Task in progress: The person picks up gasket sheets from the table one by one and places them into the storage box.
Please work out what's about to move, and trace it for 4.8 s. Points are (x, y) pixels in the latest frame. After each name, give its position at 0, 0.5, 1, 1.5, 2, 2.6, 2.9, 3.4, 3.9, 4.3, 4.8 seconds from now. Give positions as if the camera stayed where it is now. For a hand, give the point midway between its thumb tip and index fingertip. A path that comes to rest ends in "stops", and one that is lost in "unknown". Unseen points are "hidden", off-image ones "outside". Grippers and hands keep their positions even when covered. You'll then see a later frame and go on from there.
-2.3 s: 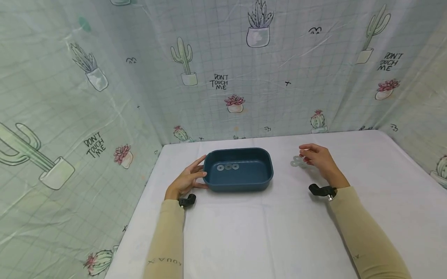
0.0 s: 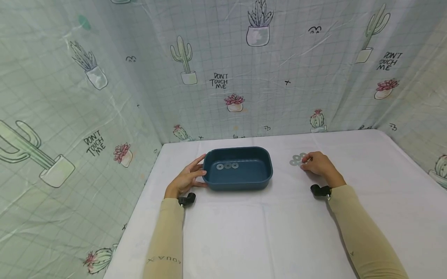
small silver ring gasket: (302, 164) (301, 164) (300, 163) (297, 159) (294, 149) (282, 148) (272, 150) (258, 155) (248, 152) (243, 151) (241, 156)
right hand: (302, 165) (301, 165) (301, 165) (299, 157) (295, 148) (284, 146) (274, 149) (259, 155) (249, 151) (243, 150) (241, 155)

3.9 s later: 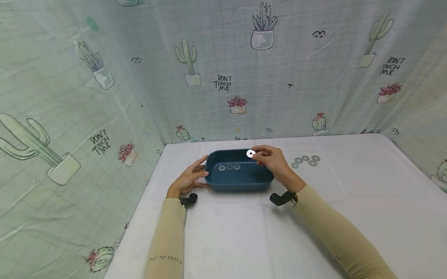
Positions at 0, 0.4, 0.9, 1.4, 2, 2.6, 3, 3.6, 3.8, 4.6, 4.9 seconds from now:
small silver ring gasket: (251, 153) (246, 152) (243, 158) (244, 164) stops
right hand: (251, 153) (246, 151) (244, 157) (244, 163) (246, 164) (251, 147) (290, 143) (317, 152) (317, 155) (316, 159) (317, 159)

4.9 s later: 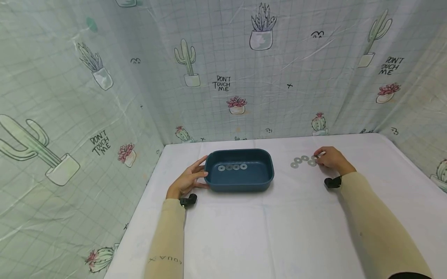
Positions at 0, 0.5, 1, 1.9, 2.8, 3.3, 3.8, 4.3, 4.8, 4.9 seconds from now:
small silver ring gasket: (315, 157) (317, 157) (315, 158) (315, 158) (296, 149) (282, 149) (268, 151) (255, 153) (251, 158) (251, 159)
right hand: (316, 159) (316, 158) (317, 158) (318, 153) (299, 148) (283, 148) (269, 149) (255, 150) (250, 155) (250, 156)

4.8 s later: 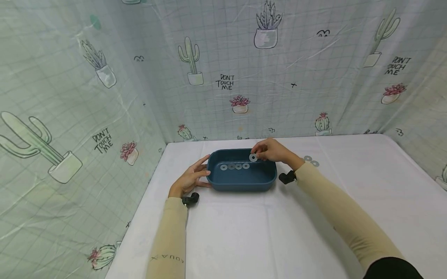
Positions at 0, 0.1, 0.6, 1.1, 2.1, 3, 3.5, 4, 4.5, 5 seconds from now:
right hand: (252, 155) (252, 156) (252, 160) (252, 162) (262, 150) (319, 148) (316, 159) (316, 162) stops

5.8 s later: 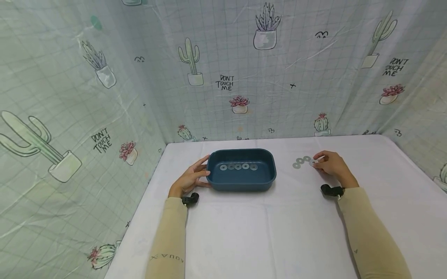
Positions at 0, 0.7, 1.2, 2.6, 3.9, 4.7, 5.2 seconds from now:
small silver ring gasket: (314, 162) (312, 159) (307, 149) (268, 154) (233, 159) (224, 161) (224, 166)
right hand: (314, 163) (314, 158) (308, 149) (269, 152) (233, 158) (223, 159) (224, 166)

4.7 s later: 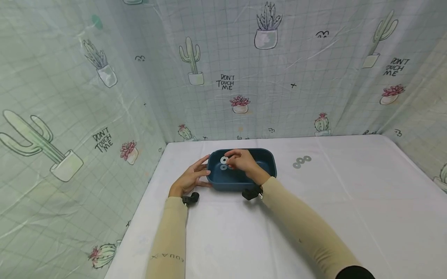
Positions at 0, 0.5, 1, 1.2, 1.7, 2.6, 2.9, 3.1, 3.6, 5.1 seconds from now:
small silver ring gasket: (224, 160) (224, 166) (226, 171) stops
right hand: (224, 159) (225, 165) (226, 170) (225, 171) (225, 169) (271, 144) (294, 144) (304, 145) (310, 154) (309, 160)

